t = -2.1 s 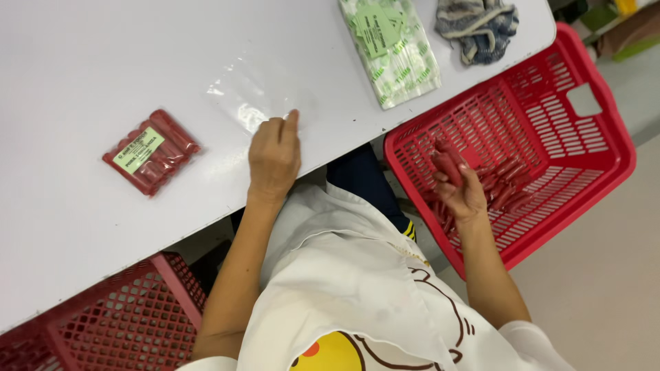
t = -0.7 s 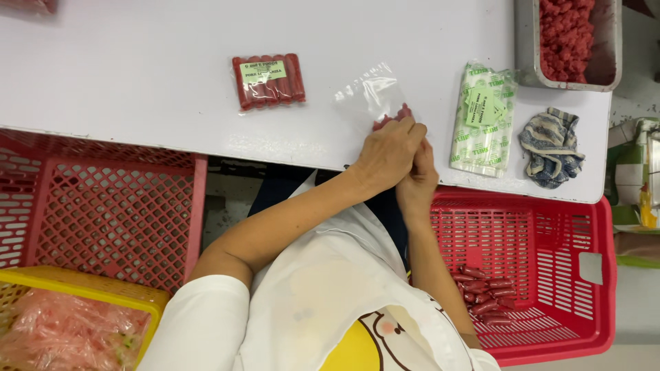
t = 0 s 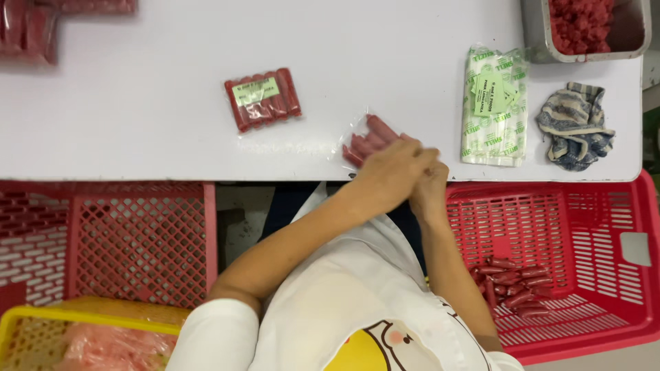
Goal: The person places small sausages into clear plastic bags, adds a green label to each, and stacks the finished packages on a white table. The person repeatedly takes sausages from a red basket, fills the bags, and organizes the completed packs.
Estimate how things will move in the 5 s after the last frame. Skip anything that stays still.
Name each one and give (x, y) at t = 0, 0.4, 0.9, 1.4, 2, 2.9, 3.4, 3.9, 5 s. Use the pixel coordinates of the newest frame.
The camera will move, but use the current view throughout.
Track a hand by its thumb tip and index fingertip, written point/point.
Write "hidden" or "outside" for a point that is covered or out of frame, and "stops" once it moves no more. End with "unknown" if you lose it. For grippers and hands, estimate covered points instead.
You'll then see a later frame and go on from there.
clear plastic bag: (373, 142) (385, 133) (389, 136) (391, 139) (384, 135) (355, 118) (361, 124) (354, 122) (369, 131)
bunch of red sausages: (371, 142) (381, 132) (380, 130) (381, 132) (373, 130) (353, 115) (361, 112) (353, 113) (366, 118)
green paper label: (485, 95) (485, 95) (485, 95) (485, 95) (485, 95) (485, 95) (485, 95) (485, 95) (501, 111)
left hand: (423, 168)/(430, 162) (363, 148)/(372, 129) (377, 128)/(364, 120) (364, 117)/(360, 108) (354, 124)/(354, 114) (375, 144)/(379, 131) (382, 126)/(387, 128) (353, 167)/(360, 157) (382, 173)/(382, 167)
right hand: (397, 154)/(397, 144) (395, 136)/(399, 122) (423, 156)/(419, 143) (455, 266)/(454, 257) (411, 157)/(418, 151) (381, 147)/(392, 114) (393, 163)/(391, 158) (351, 132)/(358, 103) (505, 120)/(504, 119)

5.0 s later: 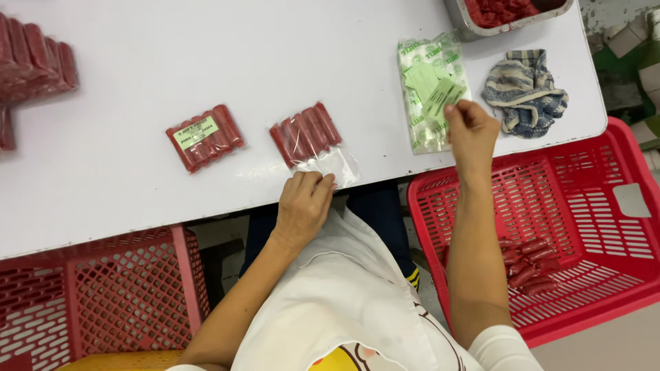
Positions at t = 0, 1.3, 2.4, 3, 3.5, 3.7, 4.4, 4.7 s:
clear plastic bag: (312, 146) (323, 154) (306, 137) (287, 172) (286, 153) (223, 130) (205, 130) (205, 130)
bunch of red sausages: (306, 135) (319, 153) (305, 148) (286, 174) (286, 152) (224, 131) (204, 130) (204, 130)
green paper label: (443, 99) (323, 152) (305, 154) (293, 159) (283, 162) (215, 125) (200, 121) (200, 121)
left hand: (334, 184)/(332, 177) (310, 171)/(312, 158) (296, 128)/(284, 131) (284, 155)/(276, 145) (262, 172)/(250, 149) (187, 137)/(163, 116) (399, 163)/(405, 157) (436, 134)/(440, 131)
right hand: (446, 107)/(447, 106) (329, 158)/(331, 161) (314, 129)/(328, 67) (288, 172)/(283, 165) (298, 161)/(299, 112) (240, 128)/(238, 92) (475, 164)/(466, 150) (468, 167)/(460, 158)

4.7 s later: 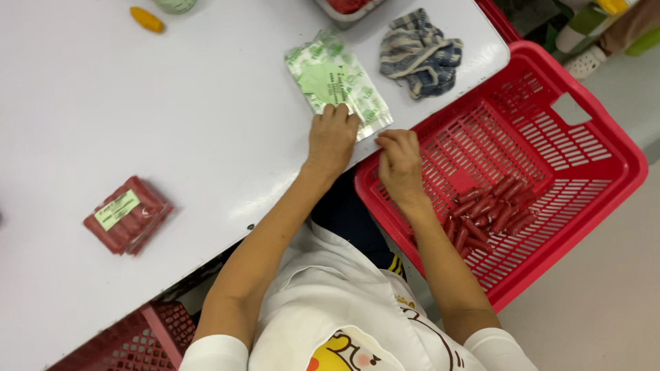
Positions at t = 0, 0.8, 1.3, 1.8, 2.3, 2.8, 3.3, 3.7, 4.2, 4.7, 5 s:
clear plastic bag: hidden hidden (375, 157) (154, 166) (232, 136) (233, 131) (63, 244) (220, 134) (227, 136) (220, 157) (244, 150)
bunch of red sausages: hidden hidden hidden hidden hidden hidden (385, 130) (403, 149) (427, 174) (282, 172) (281, 158)
left hand: (352, 125)/(353, 122) (363, 134)/(357, 125) (362, 186)/(360, 168) (162, 184)/(170, 180) (247, 158)/(255, 156) (247, 159)/(257, 153) (100, 252)/(106, 240) (235, 164)/(241, 158) (257, 155)/(257, 152) (251, 166)/(258, 162) (288, 173)/(287, 164)
right hand: (389, 145)/(377, 141) (383, 139)/(376, 137) (364, 184)/(369, 172) (485, 210)/(478, 197) (472, 203)/(465, 190) (477, 216)/(457, 205) (379, 120)/(377, 122) (423, 208)/(427, 210) (445, 163)/(447, 153) (293, 185)/(289, 159) (304, 174)/(308, 153)

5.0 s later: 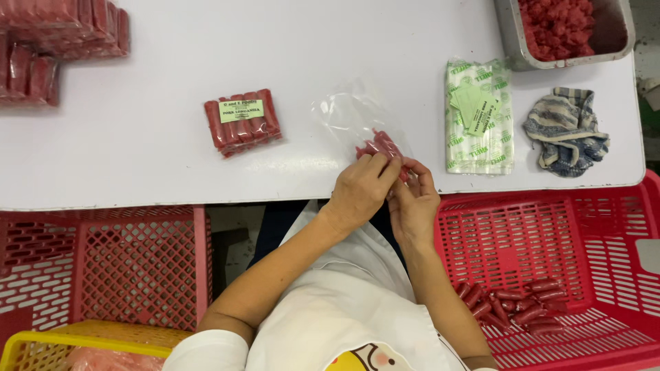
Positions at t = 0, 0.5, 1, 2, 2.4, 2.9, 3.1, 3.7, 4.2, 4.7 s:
clear plastic bag: (359, 124) (374, 146) (364, 151) (366, 162) (369, 161) (374, 163) (374, 163) (374, 160) (356, 153) (351, 154)
bunch of red sausages: (382, 149) (371, 147) (357, 150) (362, 161) (365, 159) (362, 158) (362, 158) (364, 156) (355, 153) (350, 153)
small red sausage: hidden hidden hidden hidden hidden hidden hidden (398, 173) (362, 156) hidden
left hand: (392, 168)/(395, 160) (405, 181)/(410, 179) (393, 179)/(398, 171) (344, 148)/(332, 145) (355, 152)/(345, 148) (345, 138)/(341, 139) (345, 141)/(344, 140) (347, 156)/(343, 136) (344, 158)/(337, 132) (336, 155)/(335, 126)
right hand: (394, 175)/(408, 160) (393, 173)/(391, 160) (377, 183)/(383, 161) (385, 190)/(373, 171) (383, 179)/(380, 180) (483, 290)/(476, 284) (446, 297)/(447, 288) (398, 182)/(406, 171) (375, 170)/(373, 155) (365, 169)/(358, 161)

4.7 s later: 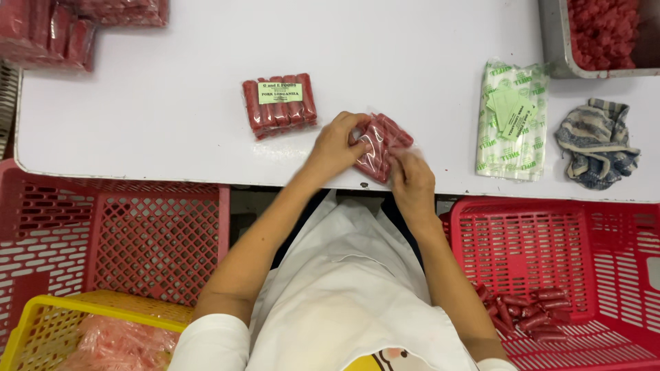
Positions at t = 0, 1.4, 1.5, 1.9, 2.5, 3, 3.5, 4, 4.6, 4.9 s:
clear plastic bag: (382, 146) (383, 146) (384, 143) (373, 147) (380, 155) (386, 152) (378, 164) (380, 161) (390, 176) (384, 196)
bunch of red sausages: (382, 145) (384, 133) (385, 133) (373, 137) (378, 143) (382, 140) (371, 159) (378, 154) (373, 144) (377, 204)
green paper label: (518, 121) (518, 121) (518, 121) (518, 121) (522, 125) (468, 187) (386, 167) (384, 161) (382, 188) (381, 201)
left hand: (366, 147)/(368, 116) (360, 169)/(367, 155) (354, 173)/(356, 158) (366, 192)/(363, 198) (378, 197)/(375, 185) (388, 195)/(387, 188) (412, 210)/(414, 206) (372, 175)/(372, 165) (419, 159)/(428, 150) (423, 165)/(411, 149)
right hand: (395, 162)/(389, 154) (395, 175)/(410, 154) (375, 168)/(397, 141) (361, 157)/(373, 129) (519, 133)/(545, 114) (473, 185)/(474, 185) (395, 176)/(394, 184) (399, 172)/(399, 173) (407, 215)/(406, 209) (428, 184)/(423, 186)

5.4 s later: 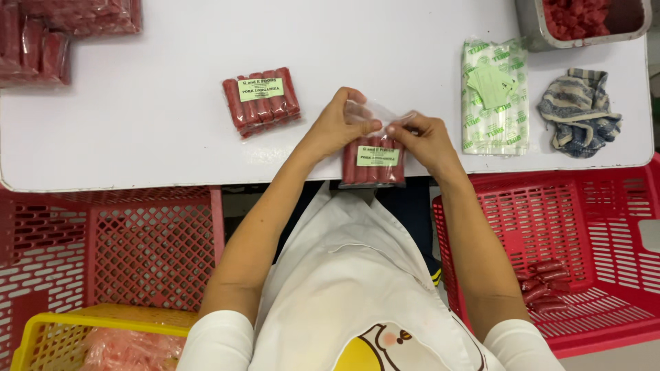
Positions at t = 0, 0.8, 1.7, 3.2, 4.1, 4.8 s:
clear plastic bag: (373, 153) (369, 147) (305, 121) (259, 88) (259, 88) hidden
bunch of red sausages: (373, 163) (365, 155) (306, 122) (259, 89) (259, 89) hidden
green paper label: (377, 156) hidden (305, 118) (256, 78) (256, 78) hidden
clear plastic bag: hidden hidden hidden hidden (495, 199) (434, 103)
left hand: (375, 115)/(366, 102) (358, 132)/(348, 132) (276, 115)/(259, 84) (496, 131)/(502, 129) (507, 193)/(509, 181) (436, 96)/(429, 99)
right hand: (385, 131)/(388, 125) (371, 162)/(372, 150) (335, 129)/(345, 86) (508, 146)/(507, 137) (502, 219)/(508, 218) (490, 260)/(494, 266)

